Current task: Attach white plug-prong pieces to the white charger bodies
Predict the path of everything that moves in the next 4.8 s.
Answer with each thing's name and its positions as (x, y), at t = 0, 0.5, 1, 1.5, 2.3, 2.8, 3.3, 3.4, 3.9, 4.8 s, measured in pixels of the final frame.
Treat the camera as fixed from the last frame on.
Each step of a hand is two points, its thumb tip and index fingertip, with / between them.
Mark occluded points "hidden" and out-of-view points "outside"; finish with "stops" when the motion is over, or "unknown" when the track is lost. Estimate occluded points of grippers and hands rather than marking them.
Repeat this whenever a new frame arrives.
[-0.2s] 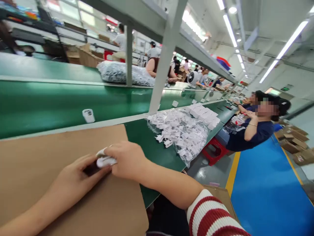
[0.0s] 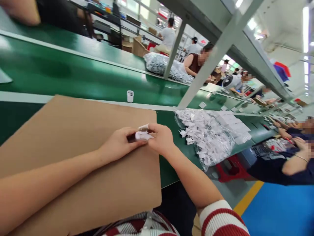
white charger body: (140, 136) (140, 143) (147, 148) (132, 133) (101, 87) stops
white plug-prong piece: (143, 134) (142, 141) (152, 148) (129, 130) (100, 79) stops
white charger body: (130, 96) (130, 96) (130, 96) (130, 96) (125, 109) (121, 119) (131, 135) (130, 135) (127, 136) hidden
white plug-prong piece: hidden hidden hidden hidden (180, 134) (155, 123) (136, 131) (135, 132) (135, 133) hidden
left hand: (145, 141)/(141, 139) (144, 142)/(142, 137) (144, 142)/(139, 141) (143, 129)/(137, 127) (102, 85)/(76, 64) (127, 119)/(125, 114) (141, 140)/(137, 138) (142, 140)/(136, 139) (142, 139)/(136, 138) (126, 91)/(114, 84)
right hand: (145, 139)/(140, 135) (145, 141)/(141, 138) (143, 140)/(141, 127) (166, 132)/(167, 122) (183, 134)/(180, 130) (154, 127)/(154, 121) (141, 131)/(141, 127) (140, 133)/(140, 132) (146, 136)/(142, 136) (186, 142)/(179, 136)

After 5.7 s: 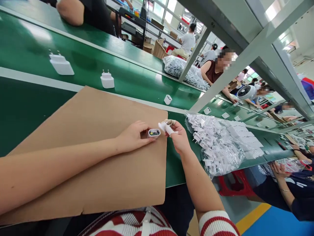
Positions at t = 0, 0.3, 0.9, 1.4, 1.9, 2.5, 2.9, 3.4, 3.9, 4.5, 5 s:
white charger body: (154, 132) (154, 132) (150, 132) (149, 132) (150, 131) (152, 131) (157, 128) (139, 87) (130, 88) stops
white plug-prong piece: (162, 127) (161, 127) (152, 131) (152, 131) (152, 128) (155, 130) (158, 123) (139, 81) (130, 82) stops
white charger body: (168, 100) (168, 100) (168, 100) (168, 100) (168, 100) (168, 100) (168, 100) (139, 90) (115, 82) (155, 136) (151, 132)
white plug-prong piece: hidden hidden hidden hidden hidden hidden hidden hidden (198, 137) (162, 131) (153, 130)
left hand: (156, 139)/(154, 133) (157, 139)/(156, 135) (156, 139)/(154, 134) (156, 138)/(154, 135) (157, 138)/(153, 136) (157, 137)/(152, 136) (155, 129)/(150, 124) (141, 93)/(137, 86) (130, 87)/(118, 81) (155, 144)/(151, 133) (152, 139)/(151, 137)
right hand: (162, 126)/(163, 123) (161, 128)/(164, 125) (158, 134)/(155, 130) (160, 135)/(156, 133) (159, 131)/(156, 128) (159, 136)/(154, 133) (183, 133)/(182, 128) (195, 139)/(192, 132) (184, 131)/(185, 128) (156, 128)/(155, 124) (160, 134)/(156, 137)

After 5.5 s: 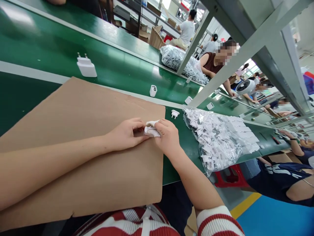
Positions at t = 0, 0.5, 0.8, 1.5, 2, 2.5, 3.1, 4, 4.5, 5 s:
white charger body: (149, 131) (133, 82) (107, 74) stops
white plug-prong piece: (151, 128) (133, 75) (106, 66) stops
white charger body: (153, 90) (153, 90) (153, 90) (161, 129) (150, 124) (144, 125) (142, 125) (116, 72) (101, 68) (101, 68)
white plug-prong piece: (175, 113) (174, 114) (177, 123) (175, 120) (158, 122) (148, 124) (147, 122) (115, 65) (98, 57) (98, 57)
white charger body: (188, 100) (188, 100) (188, 100) (188, 100) (188, 100) (188, 100) (188, 100) (188, 100) (137, 86) (149, 116)
white plug-prong piece: hidden hidden hidden hidden hidden hidden hidden hidden (185, 129) (167, 126)
left hand: (151, 136)/(146, 134) (133, 88)/(127, 85) (142, 86)/(126, 71) (155, 131)/(154, 122) (155, 131)/(152, 128) (155, 131)/(150, 129) (154, 130)/(150, 129) (123, 82)/(114, 74) (141, 91)/(135, 78) (150, 122)/(152, 108)
right hand: (155, 132)/(151, 134) (174, 125)/(168, 112) (176, 126)/(175, 120) (170, 119)/(170, 116) (159, 123)/(161, 120) (156, 127)/(151, 124) (158, 128)/(151, 126) (201, 135)/(206, 129) (184, 134)/(180, 125) (170, 128)/(166, 122)

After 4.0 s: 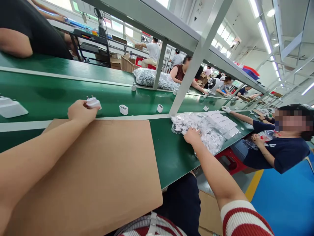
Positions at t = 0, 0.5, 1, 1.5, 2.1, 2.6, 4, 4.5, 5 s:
white charger body: (94, 105) (81, 107) (81, 107) (81, 107) (81, 107) (81, 107) hidden hidden hidden
white plug-prong piece: (92, 100) (78, 101) (78, 101) (78, 101) (78, 101) (78, 101) hidden hidden hidden
white charger body: (124, 109) (116, 109) (132, 132) (127, 141) (127, 142) (126, 144) hidden (67, 108) (67, 108)
white plug-prong piece: hidden (168, 133) (152, 136) (139, 135) (134, 132) (127, 140) hidden hidden (58, 102)
white charger body: (160, 108) (160, 108) (160, 108) (160, 108) (160, 108) (160, 108) hidden hidden (131, 140)
white plug-prong piece: hidden hidden hidden (159, 127) (159, 127) (159, 127) (153, 127) (152, 125) (145, 130)
left hand: (103, 110)/(92, 105) (121, 112)/(113, 102) (135, 137)/(135, 124) (136, 152)/(133, 134) (133, 148)/(132, 143) (132, 147)/(127, 147) unknown
right hand: (186, 134)/(189, 128) (171, 138)/(165, 131) (156, 136)/(152, 133) (138, 138)/(138, 136) (134, 135)/(131, 128) (135, 144)/(127, 143) (156, 132)/(155, 123) (151, 129)/(154, 122) (142, 133)/(143, 127)

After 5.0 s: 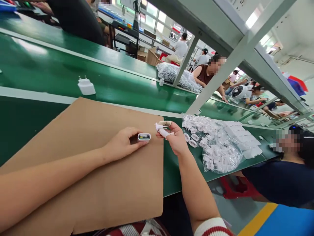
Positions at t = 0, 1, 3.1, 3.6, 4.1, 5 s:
white charger body: (144, 137) (137, 137) (164, 105) stops
white plug-prong piece: (159, 128) (139, 134) (175, 103) stops
white charger body: hidden hidden (173, 108) (168, 108) (148, 131) (145, 140)
white plug-prong piece: (179, 142) (179, 142) (147, 137) (153, 131) (159, 126) (148, 137)
left hand: (148, 142)/(145, 138) (147, 141)/(143, 141) (158, 99)/(148, 92) (172, 108)/(167, 105) (152, 134)/(146, 124) (151, 144)/(148, 142)
right hand: (156, 131)/(158, 125) (151, 140)/(144, 139) (153, 144)/(150, 138) (139, 148)/(145, 144) (162, 130)/(163, 127) (150, 137)/(150, 134)

